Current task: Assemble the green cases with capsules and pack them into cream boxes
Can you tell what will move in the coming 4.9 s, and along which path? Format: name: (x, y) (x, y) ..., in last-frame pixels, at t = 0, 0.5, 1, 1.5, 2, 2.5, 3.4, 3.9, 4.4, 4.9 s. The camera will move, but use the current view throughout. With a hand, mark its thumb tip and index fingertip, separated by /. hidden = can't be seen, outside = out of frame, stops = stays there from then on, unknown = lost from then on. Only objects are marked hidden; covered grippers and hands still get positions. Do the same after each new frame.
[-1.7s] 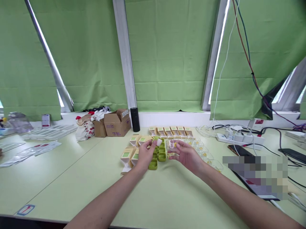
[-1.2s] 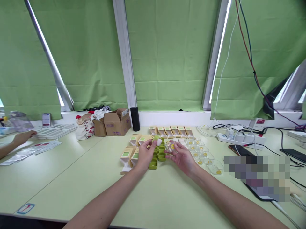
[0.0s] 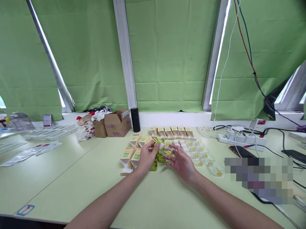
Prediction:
green lid with ring and white capsule: (159, 146) (162, 150) (163, 151) (163, 150) (165, 151) (167, 149) (168, 147) (172, 146) (169, 147) (168, 149)
clear plastic case with yellow sticker: (169, 151) (167, 153) (165, 155) (165, 155) (166, 156) (168, 153) (171, 147) (175, 147) (172, 148) (170, 150)
left hand: (161, 143)/(159, 144) (165, 148)/(163, 147) (165, 150)/(164, 146) (166, 151)/(162, 145) (167, 152)/(164, 144) (165, 149)/(164, 142) (166, 151)/(163, 143) (162, 149)/(162, 145) (163, 149)/(163, 145) (166, 156)/(164, 141)
right hand: (176, 146)/(171, 147) (170, 152)/(172, 149) (167, 156)/(169, 147) (166, 157)/(169, 148) (167, 157)/(170, 147) (169, 154)/(172, 145) (173, 150)/(172, 143) (177, 147)/(175, 145) (175, 148)/(174, 142) (170, 154)/(174, 142)

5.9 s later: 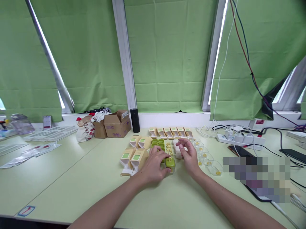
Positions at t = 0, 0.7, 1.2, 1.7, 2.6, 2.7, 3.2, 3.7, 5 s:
cream box with green label: (153, 132) (153, 132) (153, 132) (153, 133) (156, 122) (159, 119) (175, 134) (176, 139) (167, 151)
left hand: (171, 171)/(173, 160) (163, 152)/(163, 149) (150, 139)/(154, 135) (159, 142)/(158, 138) (152, 134)/(156, 125) (152, 138)/(158, 126) (151, 168)/(164, 163) (158, 152)/(162, 141) (161, 153)/(162, 149)
right hand: (180, 143)/(179, 140) (178, 145)/(176, 144) (177, 147)/(174, 146) (177, 147)/(174, 146) (178, 143)/(175, 143) (176, 142)/(175, 142) (178, 136)/(172, 144) (174, 143)/(172, 139) (177, 147)/(176, 141)

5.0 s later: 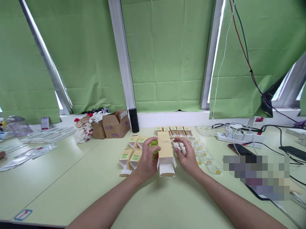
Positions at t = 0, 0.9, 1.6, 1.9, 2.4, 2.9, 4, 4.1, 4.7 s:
cream box with green label: (165, 151) (158, 137) (157, 139) (157, 139) (162, 142) (164, 142) stops
left hand: (159, 154)/(160, 150) (158, 147)/(153, 136) (155, 141)/(153, 135) (154, 141)/(153, 135) (159, 145)/(155, 139) (162, 152)/(161, 141) (163, 150)/(162, 143) (163, 150)/(162, 143) (164, 153)/(164, 141)
right hand: (176, 147)/(175, 141) (172, 151)/(170, 146) (175, 169)/(167, 159) (170, 161)/(169, 153) (168, 156)/(165, 145) (171, 151)/(168, 143) (170, 151)/(167, 143) (170, 150)/(168, 143) (172, 147)/(169, 142)

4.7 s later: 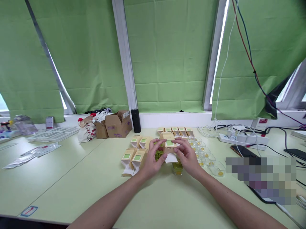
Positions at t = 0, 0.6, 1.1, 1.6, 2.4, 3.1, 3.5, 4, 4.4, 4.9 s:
cream box with green label: (169, 142) (168, 144) (166, 145) (166, 144) (167, 142) (167, 142) (167, 141) (166, 141) (170, 144) (162, 144)
left hand: (167, 153)/(167, 141) (169, 156)/(165, 140) (166, 152)/(163, 141) (165, 151)/(163, 142) (168, 152)/(166, 141) (167, 151)/(166, 141) (167, 151)/(166, 142) (166, 151)/(165, 141) (165, 150)/(161, 140) (162, 144)/(158, 143)
right hand: (174, 147)/(172, 142) (173, 150)/(170, 143) (173, 152)/(168, 144) (171, 154)/(168, 145) (172, 152)/(169, 145) (172, 151)/(169, 146) (172, 151)/(169, 147) (171, 152)/(168, 145) (170, 157)/(166, 149) (170, 162)/(164, 150)

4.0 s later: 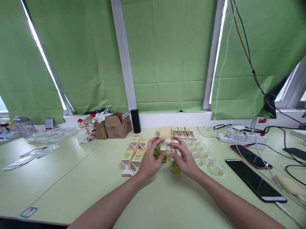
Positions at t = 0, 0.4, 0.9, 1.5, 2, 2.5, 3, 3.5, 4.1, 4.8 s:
green lid with ring and white capsule: (176, 165) (176, 165) (176, 165) (177, 165) (181, 164) (182, 163) (182, 163) (182, 164) (174, 151) (173, 155)
clear plastic case with yellow sticker: (177, 172) (177, 172) (177, 171) (177, 171) (182, 170) (182, 170) (182, 170) (183, 169) (171, 153) (170, 157)
cream box with green label: (165, 141) (169, 144) (161, 145) (163, 151) (168, 167) (169, 167) (169, 167) (170, 167) (170, 169) (171, 170)
left hand: (166, 151)/(165, 141) (164, 150)/(161, 140) (162, 145)/(157, 144) (163, 152)/(159, 142) (167, 169)/(166, 155) (163, 161)/(166, 159) (163, 154)/(166, 154) (160, 161)/(164, 150) (161, 161)/(166, 150) (161, 161)/(167, 151)
right hand: (171, 153)/(167, 146) (169, 157)/(165, 149) (170, 162)/(163, 151) (179, 169)/(177, 165) (184, 167)/(181, 164) (184, 167)/(182, 163) (182, 167)/(181, 163) (185, 171)/(182, 165) (177, 155)/(174, 146) (175, 160)/(170, 150)

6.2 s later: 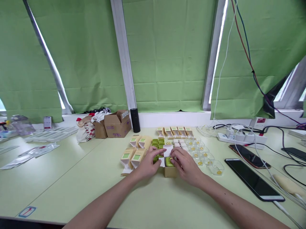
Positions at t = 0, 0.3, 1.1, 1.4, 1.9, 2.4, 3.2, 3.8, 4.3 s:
left hand: (161, 161)/(167, 150) (161, 161)/(167, 151) (161, 160)/(167, 150) (159, 160)/(167, 151) (159, 161)/(167, 151) (158, 162)/(167, 153) (167, 161)/(166, 152) stops
right hand: (173, 159)/(173, 162) (172, 160)/(173, 163) (176, 157)/(171, 160) (181, 155)/(175, 155) (180, 159)/(176, 153) (181, 161)/(176, 153) (174, 158)/(174, 152) (172, 159)/(173, 150) (170, 161)/(171, 151)

